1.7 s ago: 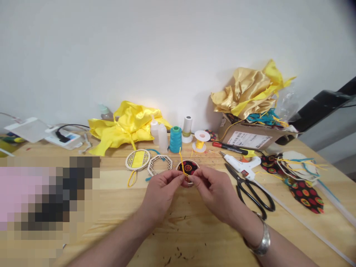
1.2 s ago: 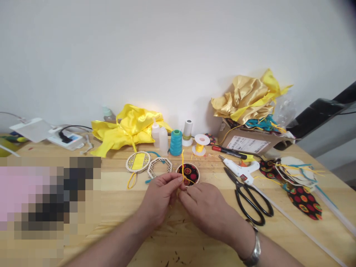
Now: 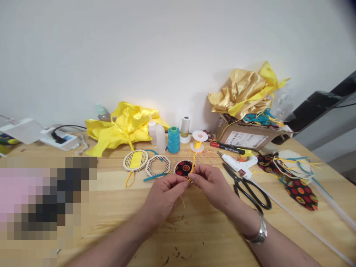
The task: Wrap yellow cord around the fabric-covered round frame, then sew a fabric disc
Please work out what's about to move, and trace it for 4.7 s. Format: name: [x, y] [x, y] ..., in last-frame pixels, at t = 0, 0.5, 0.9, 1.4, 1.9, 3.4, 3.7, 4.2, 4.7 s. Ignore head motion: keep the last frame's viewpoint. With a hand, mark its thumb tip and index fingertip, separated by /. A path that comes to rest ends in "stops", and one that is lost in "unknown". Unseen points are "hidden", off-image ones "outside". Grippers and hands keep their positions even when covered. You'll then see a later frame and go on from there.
yellow braided cord: [189, 178] [188, 178] [190, 175] [191, 176] [189, 178] [188, 180] [190, 180] [184, 175] [181, 174]
left hand: [191, 179]/[192, 186] [190, 179]/[191, 186] [185, 176]/[188, 182] [192, 189]/[196, 194] [192, 184]/[186, 189] [189, 183]/[189, 187] [191, 183]/[191, 187] [184, 176]/[186, 180] [181, 172]/[182, 177]
right hand: [189, 175]/[193, 182] [189, 179]/[190, 183] [194, 173]/[194, 178] [191, 173]/[194, 179] [190, 177]/[194, 182] [188, 180]/[191, 185] [189, 181]/[193, 185] [190, 176]/[188, 179] [186, 199]/[179, 200]

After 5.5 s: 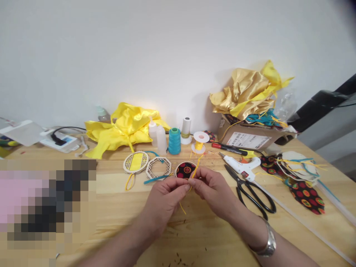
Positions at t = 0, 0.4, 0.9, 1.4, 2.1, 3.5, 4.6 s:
left hand: [191, 183]/[195, 184] [194, 185]/[196, 188] [191, 183]/[192, 189] [187, 180]/[191, 185] [194, 194]/[198, 198] [191, 183]/[191, 190] [189, 181]/[190, 187]

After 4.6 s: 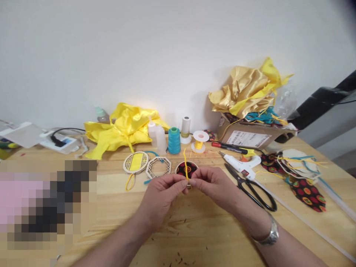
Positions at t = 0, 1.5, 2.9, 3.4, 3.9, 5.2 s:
left hand: [189, 181]/[190, 187] [188, 178]/[189, 183] [190, 185]/[191, 193] [187, 186]/[189, 194] [184, 184]/[187, 187] [187, 189]/[191, 184]
right hand: [189, 181]/[192, 187] [192, 169]/[187, 183] [187, 178]/[191, 186] [187, 183]/[186, 187] [189, 181]/[191, 187] [187, 185]/[189, 189]

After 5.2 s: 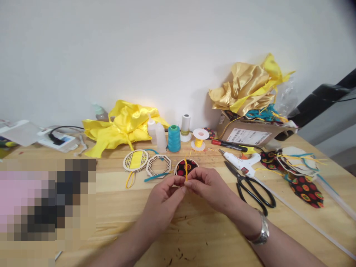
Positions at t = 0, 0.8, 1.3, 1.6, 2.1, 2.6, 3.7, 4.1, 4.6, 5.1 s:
yellow braided cord: [186, 181] [186, 181] [180, 175] [178, 177] [181, 178] [187, 180] [187, 180] [191, 174] [190, 177] [188, 180]
left hand: [188, 186]/[191, 182] [188, 185]/[188, 191] [180, 176]/[182, 183] [179, 175]/[180, 182] [182, 178]/[180, 183] [187, 183]/[189, 188] [186, 184]/[188, 190] [180, 180]/[184, 183] [188, 196]/[198, 196] [187, 185]/[188, 177]
right hand: [187, 182]/[189, 186] [184, 183]/[189, 187] [188, 177]/[190, 186] [183, 199]/[180, 201] [189, 177]/[187, 181] [186, 179]/[192, 185] [188, 182]/[192, 188] [194, 173]/[196, 179] [189, 176]/[193, 182] [187, 180]/[190, 186]

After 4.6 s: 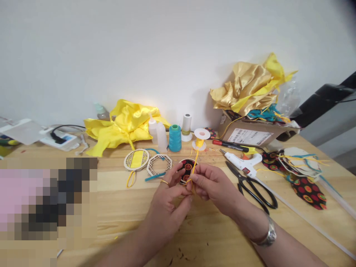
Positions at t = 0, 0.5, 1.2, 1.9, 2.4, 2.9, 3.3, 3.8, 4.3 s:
yellow braided cord: [191, 177] [189, 179] [189, 182] [181, 177] [180, 177] [188, 180] [189, 181] [188, 180] [192, 176]
left hand: [189, 196]/[199, 196] [188, 185]/[189, 177] [190, 188]/[192, 191] [181, 177]/[182, 180] [181, 177]/[181, 179] [188, 183]/[190, 187] [189, 183]/[190, 190] [188, 182]/[190, 190] [186, 189]/[191, 192]
right hand: [190, 176]/[194, 182] [188, 180]/[191, 186] [189, 185]/[193, 189] [187, 188]/[188, 194] [184, 194]/[185, 199] [187, 179]/[191, 186] [189, 177]/[192, 183] [189, 181]/[191, 186] [195, 173]/[195, 178]

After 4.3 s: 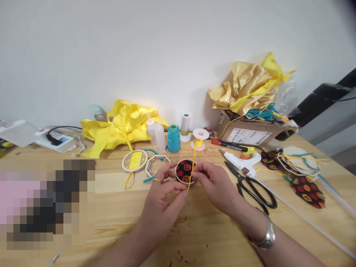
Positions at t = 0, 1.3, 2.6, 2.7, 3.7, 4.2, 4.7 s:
yellow braided cord: [191, 177] [188, 182] [180, 180] [179, 181] [188, 180] [187, 181] [191, 176]
left hand: [185, 190]/[190, 193] [189, 188]/[191, 192] [181, 178]/[181, 181] [182, 178]/[181, 181] [189, 184]/[191, 190] [187, 184]/[188, 191] [185, 187]/[189, 191]
right hand: [194, 174]/[195, 179] [189, 185]/[191, 188] [185, 204]/[178, 203] [183, 203]/[184, 207] [188, 179]/[192, 185] [189, 183]/[190, 188] [195, 174]/[195, 180]

